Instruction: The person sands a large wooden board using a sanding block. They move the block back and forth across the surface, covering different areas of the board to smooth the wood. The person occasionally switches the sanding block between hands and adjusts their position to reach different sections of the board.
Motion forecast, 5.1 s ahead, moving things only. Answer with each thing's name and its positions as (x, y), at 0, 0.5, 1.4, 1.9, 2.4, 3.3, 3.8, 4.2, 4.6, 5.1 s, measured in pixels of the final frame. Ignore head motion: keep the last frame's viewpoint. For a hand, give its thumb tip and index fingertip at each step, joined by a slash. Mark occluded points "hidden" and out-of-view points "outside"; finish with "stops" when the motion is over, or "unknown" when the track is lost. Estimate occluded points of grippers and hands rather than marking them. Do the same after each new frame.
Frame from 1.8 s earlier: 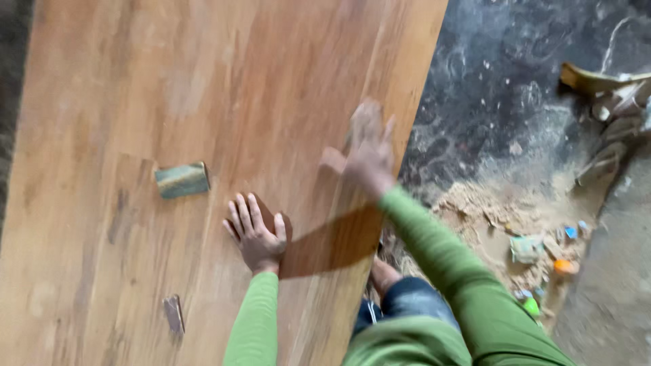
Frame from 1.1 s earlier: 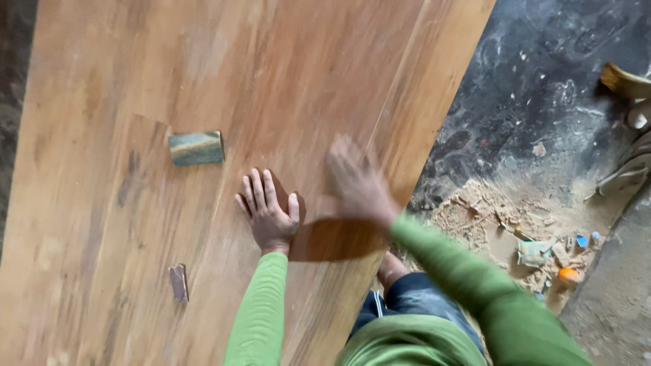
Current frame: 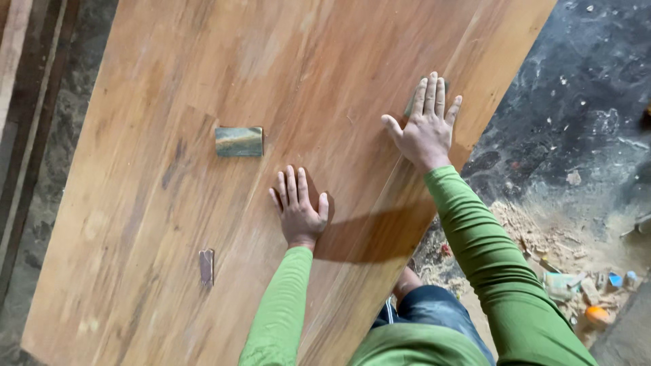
gray-green sanding block: (425, 100) (404, 135) (344, 298) (340, 298) (348, 308) (431, 224) (415, 252) (421, 183) (443, 136) (465, 136)
left hand: (324, 195)/(299, 170) (322, 190)/(297, 166) (327, 261)/(304, 237) (321, 331)/(309, 306) (335, 321)/(320, 293) (360, 291)/(339, 268) (363, 275)/(343, 246) (366, 198)/(340, 169) (359, 190)/(334, 162) (360, 188)/(336, 159)
right hand: (378, 121)/(420, 84) (362, 160)/(403, 120) (322, 322)/(338, 282) (327, 312)/(328, 288) (329, 326)/(344, 292) (396, 244)/(431, 204) (376, 278)/(413, 237) (383, 209)/(422, 165) (400, 169)/(447, 122) (419, 162)/(470, 114)

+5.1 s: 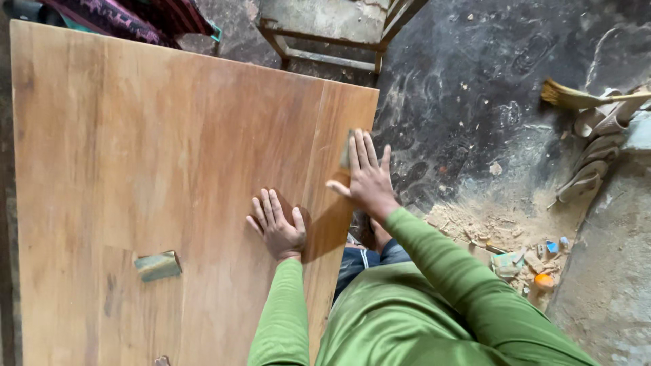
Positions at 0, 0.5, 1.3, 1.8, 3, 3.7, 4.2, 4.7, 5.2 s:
gray-green sanding block: (356, 150) (361, 142) (367, 112) (369, 126) (371, 119) (370, 123) (372, 104) (347, 122) (324, 135)
right hand: (326, 180)/(355, 133) (332, 170)/(362, 129) (335, 136)/(365, 99) (358, 138)/(361, 117) (358, 132)/(363, 109) (350, 138)/(362, 114) (349, 121)/(367, 95) (316, 152)/(341, 117) (294, 162)/(315, 124)

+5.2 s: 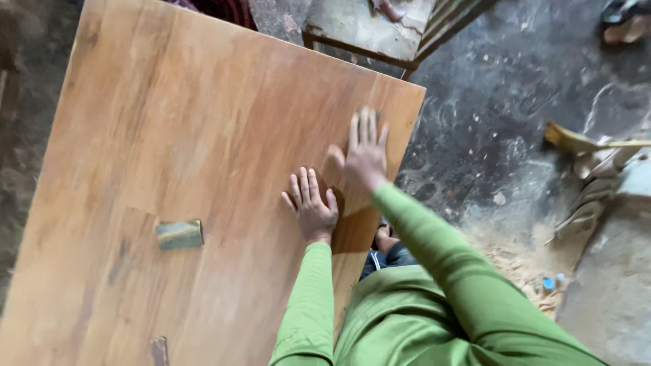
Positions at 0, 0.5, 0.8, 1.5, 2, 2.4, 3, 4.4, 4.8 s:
gray-green sanding block: (364, 127) (353, 164) (354, 174) (356, 145) (348, 127) (348, 129) (363, 93) (366, 88) (363, 102)
left hand: (330, 188)/(309, 167) (345, 198)/(322, 173) (384, 181)/(359, 158) (377, 163)/(358, 131) (377, 153)/(351, 116) (381, 144)/(351, 109) (392, 122)/(368, 82) (394, 102)/(372, 74) (393, 117)/(370, 89)
right hand: (332, 148)/(358, 115) (365, 139)/(380, 122) (403, 99)/(418, 92) (399, 93)/(410, 103) (397, 82)/(410, 93) (394, 83)/(407, 94) (398, 85)/(412, 95) stops

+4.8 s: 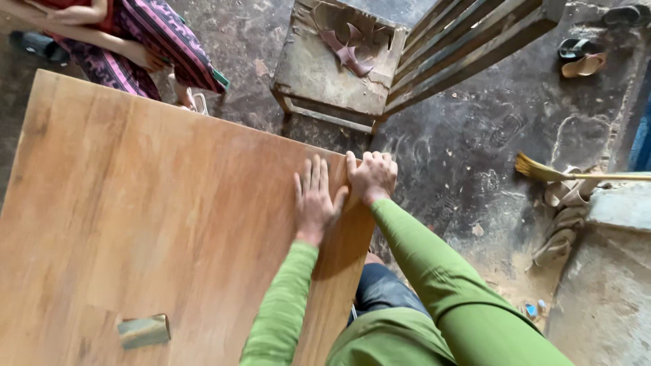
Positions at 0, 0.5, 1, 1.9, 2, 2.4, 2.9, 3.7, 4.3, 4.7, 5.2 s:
gray-green sanding block: (316, 175) (322, 162) (325, 165) (322, 161) (318, 181) (318, 171) (317, 165) (309, 154) (315, 174) (322, 179) (320, 169)
left hand: (346, 189)/(322, 161) (353, 176)/(329, 151) (353, 181)/(330, 154) (351, 175)/(328, 147) (350, 189)/(326, 160) (347, 181)/(325, 154) (347, 179)/(324, 153) (337, 167)/(313, 143) (343, 180)/(319, 156) (351, 191)/(327, 163) (347, 183)/(325, 156)

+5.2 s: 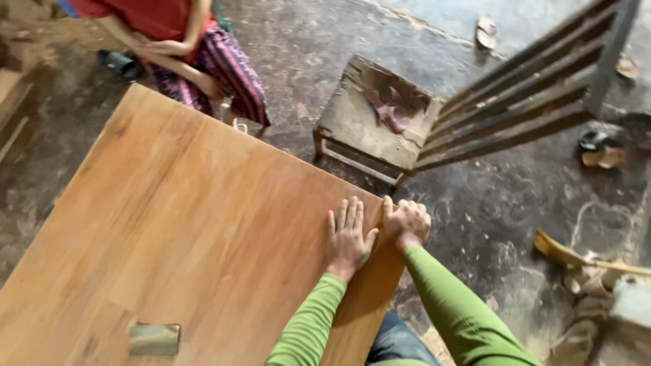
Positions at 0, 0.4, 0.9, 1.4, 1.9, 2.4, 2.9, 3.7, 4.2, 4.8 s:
gray-green sanding block: (350, 215) (336, 252) (340, 217) (339, 220) (338, 215) (321, 205) (309, 248) (289, 214) (278, 211) (273, 195)
left hand: (375, 232)/(359, 203) (367, 271)/(347, 241) (369, 232)/(350, 203) (368, 237)/(348, 208) (367, 229)/(346, 201) (241, 276)/(209, 269) (257, 318)/(223, 309) (251, 306)/(217, 297) (248, 306)/(213, 297) (250, 301)/(216, 292)
right hand: (386, 200)/(399, 210) (388, 209)/(400, 220) (387, 206)/(398, 219) (387, 206)/(398, 217) (388, 206)/(399, 216) (381, 184)/(403, 168) (289, 282)/(305, 239) (260, 249)/(281, 206) (246, 251)/(268, 206) (236, 232)/(263, 191)

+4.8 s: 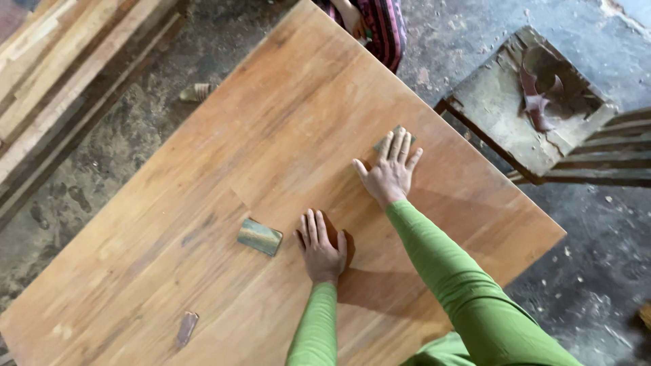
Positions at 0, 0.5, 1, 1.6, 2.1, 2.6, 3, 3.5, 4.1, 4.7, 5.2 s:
gray-green sanding block: (394, 144) (423, 124) (432, 133) (422, 177) (403, 205) (403, 205) (400, 208) (400, 206) (387, 217) (382, 217) (465, 180)
left hand: (342, 231)/(315, 211) (340, 235)/(315, 214) (342, 231)/(317, 210) (342, 231)/(317, 210) (340, 233)/(317, 213) (340, 237)/(318, 218) (340, 237)/(319, 217) (340, 237)/(317, 217) (333, 232)/(310, 213) (333, 226)/(310, 207) (328, 225)/(309, 207)
right hand: (353, 164)/(392, 135) (385, 134)/(426, 111) (390, 147)/(430, 122) (388, 193)/(424, 161) (376, 235)/(403, 197) (376, 234)/(400, 197) (373, 235)/(399, 200) (374, 235)/(398, 199) (360, 247)/(384, 208) (360, 246)/(376, 209) (445, 185)/(470, 163)

